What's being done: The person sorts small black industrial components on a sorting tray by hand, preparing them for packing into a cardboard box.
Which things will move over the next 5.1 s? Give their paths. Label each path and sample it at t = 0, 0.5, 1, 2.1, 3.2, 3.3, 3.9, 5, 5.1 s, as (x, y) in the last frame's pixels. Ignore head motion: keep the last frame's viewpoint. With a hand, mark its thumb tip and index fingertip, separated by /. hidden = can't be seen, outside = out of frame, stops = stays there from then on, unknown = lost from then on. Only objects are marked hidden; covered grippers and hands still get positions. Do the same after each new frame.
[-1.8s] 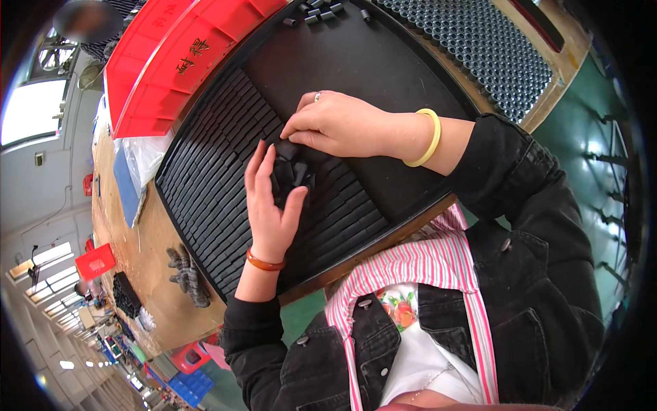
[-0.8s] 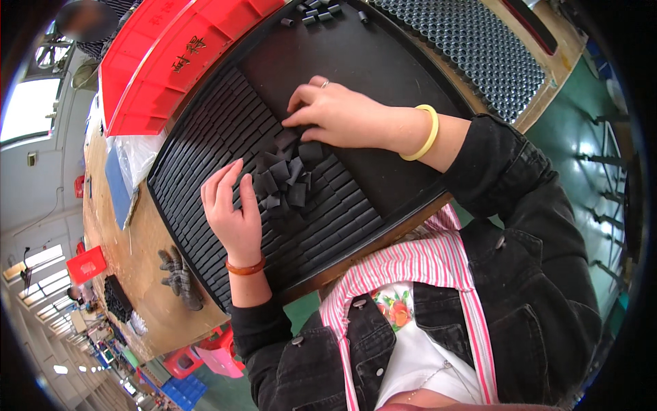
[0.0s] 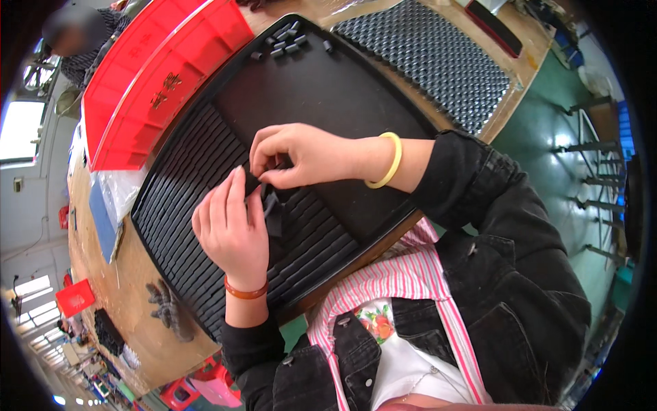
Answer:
black tubular sleeve: (250, 180) (239, 191) (276, 175) (270, 167) (253, 175) (255, 175) (262, 185) (268, 142) (268, 137)
bunch of small dark grey cylinders: (286, 42) (286, 42) hidden (307, 38) (308, 134) (308, 137) hidden hidden hidden
left hand: (251, 189)/(240, 169) (245, 195)/(236, 187) (281, 183)/(273, 173) (276, 174)/(266, 164) (263, 182)/(251, 170) (264, 182)/(251, 170) (272, 185)/(261, 172) (254, 183)/(251, 171) (252, 183)/(250, 171)
right hand: (266, 180)/(262, 175) (296, 68)/(301, 44) (286, 46)/(287, 28) (308, 57)/(307, 51) (277, 108)/(275, 127) (277, 112)/(274, 130) (268, 178)/(271, 164) (270, 136)/(281, 127) (269, 130)/(279, 122)

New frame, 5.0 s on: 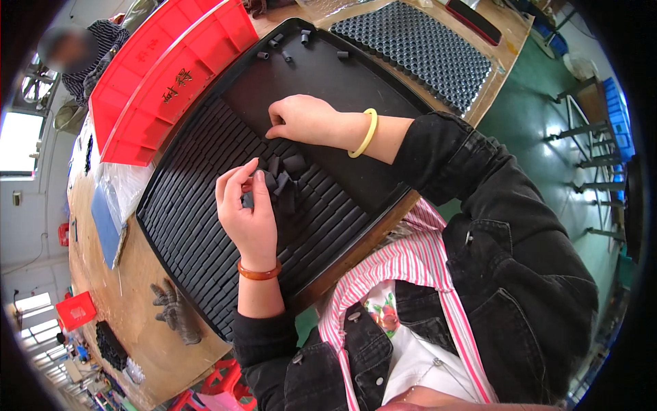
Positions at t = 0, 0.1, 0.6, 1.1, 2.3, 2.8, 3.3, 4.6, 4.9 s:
left hand: (257, 173)/(255, 162) (256, 173)/(254, 162) (255, 173)/(255, 164) (253, 176)/(253, 166) (266, 179)/(254, 171) (272, 180)/(261, 173) (271, 178)/(258, 166) (246, 177)/(243, 165) (251, 179)/(248, 166)
right hand: (271, 134)/(281, 126) (270, 128)/(279, 121) (273, 133)/(273, 131) (299, 169)/(301, 151) (269, 141)/(272, 145) (267, 169)/(270, 152) (272, 172)/(276, 162) (285, 165)/(269, 161) (284, 166)/(277, 158)

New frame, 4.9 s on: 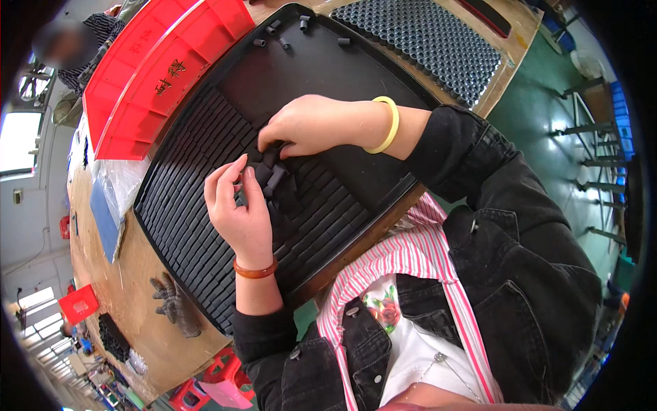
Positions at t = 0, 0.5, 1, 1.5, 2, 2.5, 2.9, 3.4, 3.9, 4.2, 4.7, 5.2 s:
black tubular sleeve: hidden (263, 165) (248, 164) (249, 165) (248, 167) (247, 156) (253, 116) (254, 116) (254, 116) (254, 116) (254, 116) hidden
bunch of small dark grey cylinders: hidden hidden (285, 125) (280, 133) (276, 143) hidden hidden hidden hidden hidden (300, 94) (283, 119)
left hand: (248, 171)/(245, 158) (267, 171)/(254, 152) (252, 171)/(243, 163) (255, 171)/(246, 165) (257, 172)/(246, 161) (256, 172)/(241, 156) (249, 170)/(241, 157) (241, 171)/(236, 159) (243, 171)/(240, 161) (248, 170)/(237, 156) (246, 172)/(228, 155) (246, 174)/(235, 163)
right hand: (282, 155)/(276, 148) (269, 161)/(275, 158) (270, 128)/(260, 126) (254, 155)/(243, 153) (260, 168)/(264, 155) (258, 146)/(261, 140) (257, 108)/(265, 105) (279, 163)/(270, 147) (277, 172)/(278, 161) (255, 154)/(263, 150) (286, 71)/(275, 78) (256, 104)/(252, 113)

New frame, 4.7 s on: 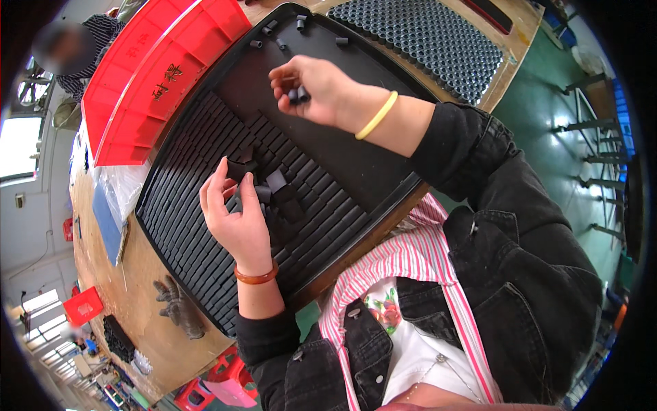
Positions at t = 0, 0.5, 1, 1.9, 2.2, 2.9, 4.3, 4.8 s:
black tubular sleeve: (237, 171) (238, 169) (245, 170) (244, 172) (246, 174) (252, 109) (246, 113) (246, 113)
black tubular sleeve: hidden hidden hidden hidden hidden hidden (238, 154) (239, 173)
bunch of small dark grey cylinders: (298, 96) (281, 122) (263, 131) hidden hidden hidden hidden hidden
left hand: (245, 176)/(227, 159) (245, 177)/(234, 167) (248, 175)/(239, 167) (251, 173)/(239, 164) (252, 176)/(241, 165) (244, 176)/(233, 161) stops
right hand: (282, 73)/(272, 80) (253, 107)/(249, 116) (262, 147)/(254, 141) (252, 170)/(260, 156) (253, 169)/(258, 159) (253, 99)/(260, 96) (249, 153)/(253, 147) (247, 170)/(250, 166)

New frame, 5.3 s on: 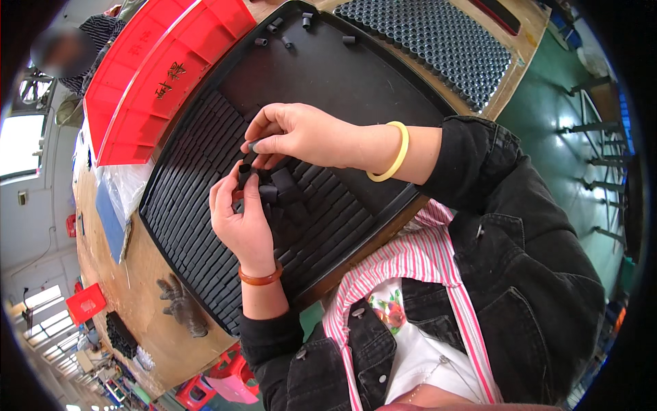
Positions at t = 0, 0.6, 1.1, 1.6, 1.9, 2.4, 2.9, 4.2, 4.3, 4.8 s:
black tubular sleeve: (244, 174) (253, 177) (248, 165) (247, 174) (241, 103) (244, 104) (247, 106) hidden hidden hidden
left hand: (251, 177)/(241, 166) (263, 176)/(250, 162) (250, 180)/(233, 159) (238, 181)/(240, 163) (234, 180)/(230, 162) (249, 177)/(243, 162) (245, 177)/(240, 163) (267, 177)/(261, 168) (270, 177)/(263, 167) (276, 181)/(271, 169)
right hand: (260, 147)/(250, 140) (259, 169)/(263, 157) (255, 160)/(261, 156) (256, 166)/(261, 166) (248, 98)/(255, 99) (255, 95)/(263, 87) (294, 156)/(287, 142) (301, 26)/(301, 20) (292, 31)/(297, 21) (275, 74)/(278, 57)

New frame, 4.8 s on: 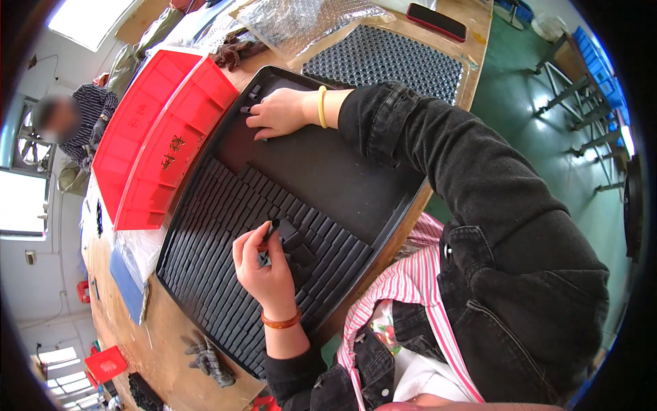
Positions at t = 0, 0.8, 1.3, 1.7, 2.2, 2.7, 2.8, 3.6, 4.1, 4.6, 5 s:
black tubular sleeve: (272, 228) (277, 226) (278, 225) (274, 223) (273, 222) (263, 222) (266, 221) (269, 222) (271, 226) (265, 225) (258, 192)
bunch of small dark grey cylinders: hidden hidden hidden hidden (274, 91) (281, 141) (289, 142) (235, 257) (244, 226) (273, 207) (267, 178)
left hand: (274, 235)/(268, 225) (279, 234)/(273, 224) (279, 233)/(272, 223) (277, 230)/(271, 220) (275, 228)/(268, 218) (267, 227)/(259, 220) (269, 227)/(261, 220) (277, 225)/(266, 217) (279, 227)/(272, 220) (272, 229)/(261, 219) (260, 232)/(240, 221)
right hand: (259, 139)/(260, 123) (255, 90)/(253, 83) (241, 115)/(245, 104) (254, 106)/(258, 105) (258, 76)/(258, 88) (259, 124)/(258, 135) (265, 125)/(263, 140) (270, 183)/(274, 185) (273, 217)/(279, 200) (278, 224)/(273, 213) (263, 187)/(268, 185)

